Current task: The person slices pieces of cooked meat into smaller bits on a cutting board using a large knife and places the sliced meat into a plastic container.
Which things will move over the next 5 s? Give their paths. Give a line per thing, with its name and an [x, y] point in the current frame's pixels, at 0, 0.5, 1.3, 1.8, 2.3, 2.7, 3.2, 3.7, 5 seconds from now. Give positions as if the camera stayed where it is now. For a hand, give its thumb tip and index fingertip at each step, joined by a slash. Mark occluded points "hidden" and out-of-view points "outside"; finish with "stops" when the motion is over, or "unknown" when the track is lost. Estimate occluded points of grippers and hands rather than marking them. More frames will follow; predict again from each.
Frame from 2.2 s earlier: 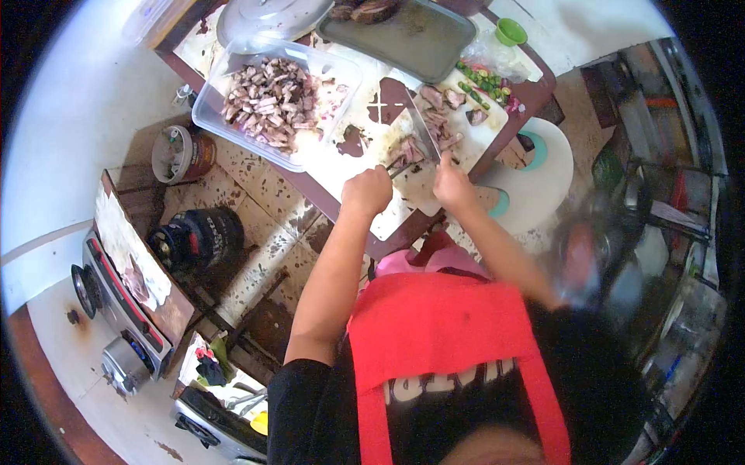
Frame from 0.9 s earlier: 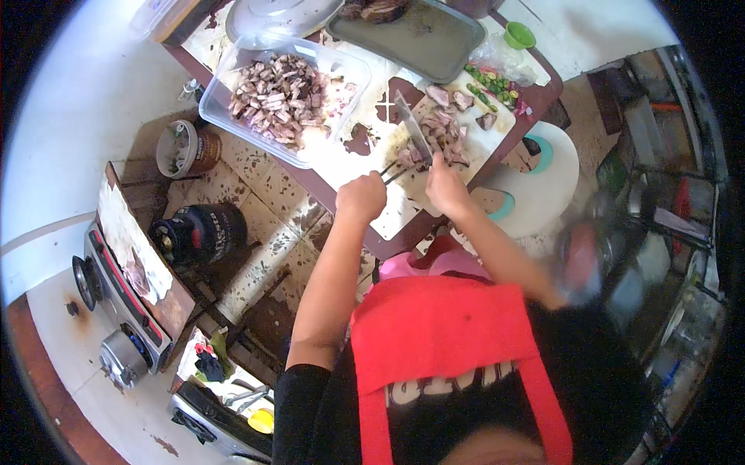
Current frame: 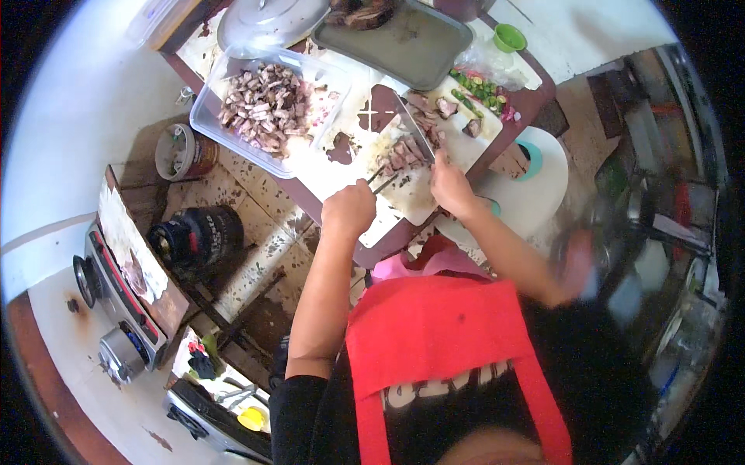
large steel cleaver: [423, 137] [428, 113] [412, 128] [418, 140] [429, 118] [423, 124] [402, 143] [406, 140] [434, 129]
metal tongs: [376, 184] [395, 163] [373, 170] [385, 198] [378, 179] [376, 178] [379, 180] [369, 181] [333, 200]
bunch of sliced meat: [410, 146] [416, 142] [401, 153] [400, 160] [411, 146] [411, 147] [398, 154] [398, 154] [409, 151]
left hand: [373, 196]/[357, 193] [406, 175]/[399, 175] [381, 184]/[367, 189] [391, 212]/[372, 210] [392, 193]/[365, 186] [387, 186]/[362, 181] [391, 194]/[366, 186] [384, 195]/[357, 183] [347, 171]/[339, 155]
right hand: [434, 170]/[437, 156] [452, 144]/[451, 130] [435, 153]/[438, 144] [445, 168]/[443, 155] [463, 138]/[460, 129] [452, 147]/[450, 139] [440, 168]/[433, 156] [436, 161]/[429, 146] [470, 145]/[467, 140]

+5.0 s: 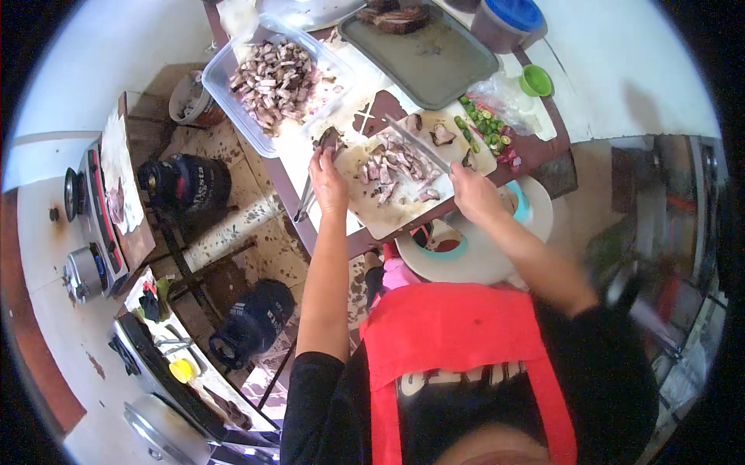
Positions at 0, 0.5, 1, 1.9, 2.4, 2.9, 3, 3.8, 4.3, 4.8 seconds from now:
large steel cleaver: [427, 151] [431, 144] [417, 164] [441, 151] [425, 153] [377, 104] [357, 87] [421, 167] [364, 139] [420, 115]
metal tongs: [309, 189] [316, 174] stops
bunch of sliced meat: [398, 165] [415, 168] [400, 172] [417, 175] [404, 167] [362, 110] [339, 86] [293, 88] [293, 88] hidden
left hand: [332, 166]/[329, 149] [413, 148]/[402, 138] [381, 157]/[378, 146] [414, 163]/[410, 154] [423, 171]/[376, 145] [364, 108]/[333, 92] [335, 77]/[303, 66] [384, 187]/[373, 161] [342, 132]/[335, 123] [339, 133]/[342, 120]
right hand: [457, 178]/[456, 172] [453, 165]/[457, 160] [450, 196]/[449, 187] [462, 176]/[468, 174] [438, 187]/[446, 186] [389, 151]/[394, 142] [370, 126]/[378, 113] [434, 192]/[440, 188] [374, 171]/[382, 160] [429, 148]/[430, 136]

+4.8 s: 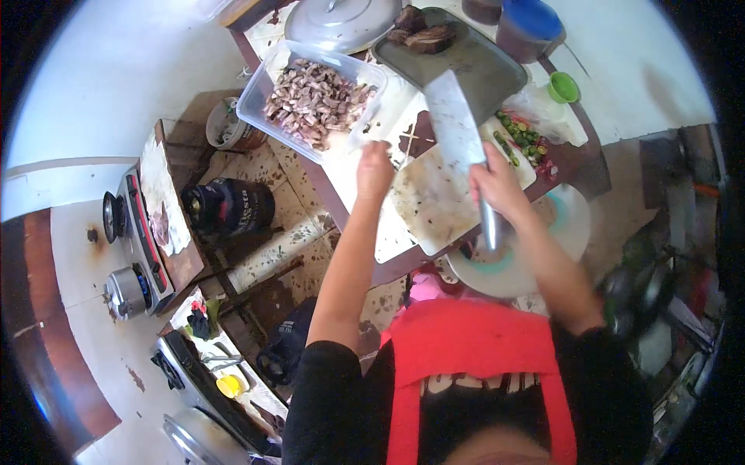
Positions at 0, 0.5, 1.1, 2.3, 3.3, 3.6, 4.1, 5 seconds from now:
large steel cleaver: [460, 134] [495, 188] [465, 180] [463, 187] [511, 179] [467, 174] [457, 162] [446, 175]
oblong piece of cooked meat: [470, 142] [470, 142] [470, 142] hidden [469, 163] [444, 186] [440, 185] [436, 188]
round chunk of cooked meat: [485, 150] [485, 150] [485, 150] [485, 150] [487, 175] stops
left hand: [382, 155]/[384, 142] [394, 134]/[395, 132] [375, 171]/[371, 159] [365, 104]/[364, 101] [464, 161]/[467, 146] [432, 193]/[431, 180] [432, 190]/[432, 182] [433, 192]/[431, 186]
right hand: [472, 166]/[471, 154] [510, 223]/[508, 212] [479, 206]/[485, 198] [479, 227]/[481, 221] [528, 209]/[530, 195] [483, 211]/[488, 199] [464, 209]/[471, 194] [456, 218]/[460, 207]

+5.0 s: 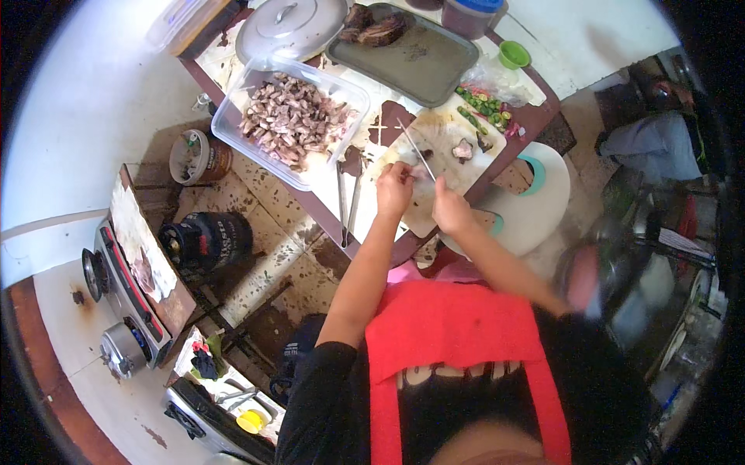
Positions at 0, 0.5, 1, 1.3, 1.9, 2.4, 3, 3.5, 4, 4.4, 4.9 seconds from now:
large steel cleaver: [421, 158] [446, 156] [435, 157] [440, 169] [431, 157] [432, 148] [435, 145] [429, 151] [454, 152] [442, 153] [431, 158]
oblong piece of cooked meat: [416, 171] [410, 169] [412, 178] [418, 187] [425, 167] [425, 173] [417, 172] [426, 166] [437, 159] stops
left hand: [412, 177]/[409, 171] [408, 175]/[405, 160] [407, 178]/[408, 170] [419, 190]/[418, 182] [421, 167]/[417, 163] [419, 177]/[417, 171] [420, 176]/[418, 174] [392, 151]/[380, 138] [393, 134]/[392, 127] [393, 130]/[392, 127] [397, 175]/[393, 162]
right hand: [439, 196]/[441, 185] [461, 188]/[466, 176] [447, 192]/[452, 176] [450, 201]/[457, 189] [448, 195]/[450, 181] [442, 190]/[447, 172] [440, 190]/[447, 174] [437, 192]/[443, 176] [453, 188]/[462, 179] [459, 186]/[463, 178] [448, 189]/[451, 175]

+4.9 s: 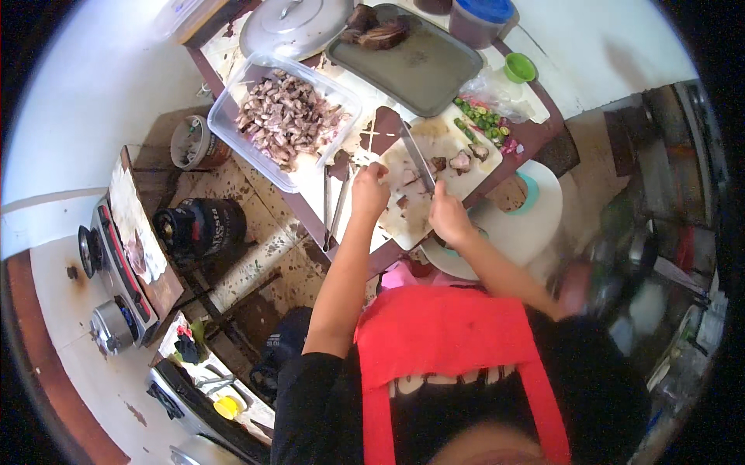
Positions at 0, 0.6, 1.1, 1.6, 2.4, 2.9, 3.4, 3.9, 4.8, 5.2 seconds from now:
large steel cleaver: [421, 165] [409, 159] [489, 153] [399, 186] [406, 166] [412, 170] [446, 164] [452, 152] [339, 77] [516, 126]
oblong piece of cooked meat: [411, 178] [391, 187] [414, 176] [414, 176] [414, 176] [414, 176] [421, 169] [432, 165] hidden hidden
left hand: [386, 179]/[383, 167] [397, 188]/[394, 180] [448, 160]/[450, 154] [370, 175]/[360, 164] [394, 205]/[389, 194] [379, 208]/[377, 198] [410, 192]/[407, 179] [424, 175]/[422, 141] [277, 108]/[246, 88] [476, 169]/[465, 147]
right hand: [436, 198]/[440, 184] [418, 205]/[428, 182] [484, 187]/[491, 181] [423, 211]/[425, 199] [424, 208]/[428, 193] [419, 210]/[425, 193] [448, 206]/[459, 194] [456, 196]/[463, 180] [354, 121]/[364, 111] [513, 164]/[515, 157]

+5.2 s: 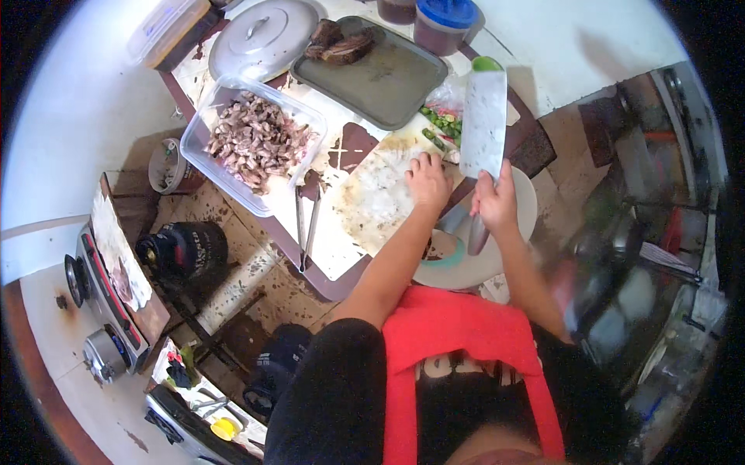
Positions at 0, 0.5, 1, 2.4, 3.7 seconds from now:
large steel cleaver: [483, 134] [402, 164] [395, 173] [400, 174] [512, 159]
round chunk of cooked meat: [436, 169] [391, 193] [394, 196] [400, 192] hidden
left hand: [447, 179]/[434, 158] [386, 207]/[378, 189] [390, 200]/[389, 194] [403, 196]/[394, 180] [250, 113]/[233, 111]
right hand: [482, 174]/[483, 166] [413, 204]/[420, 193] [409, 211]/[414, 196] [413, 219]/[418, 203] [515, 190]/[514, 174]

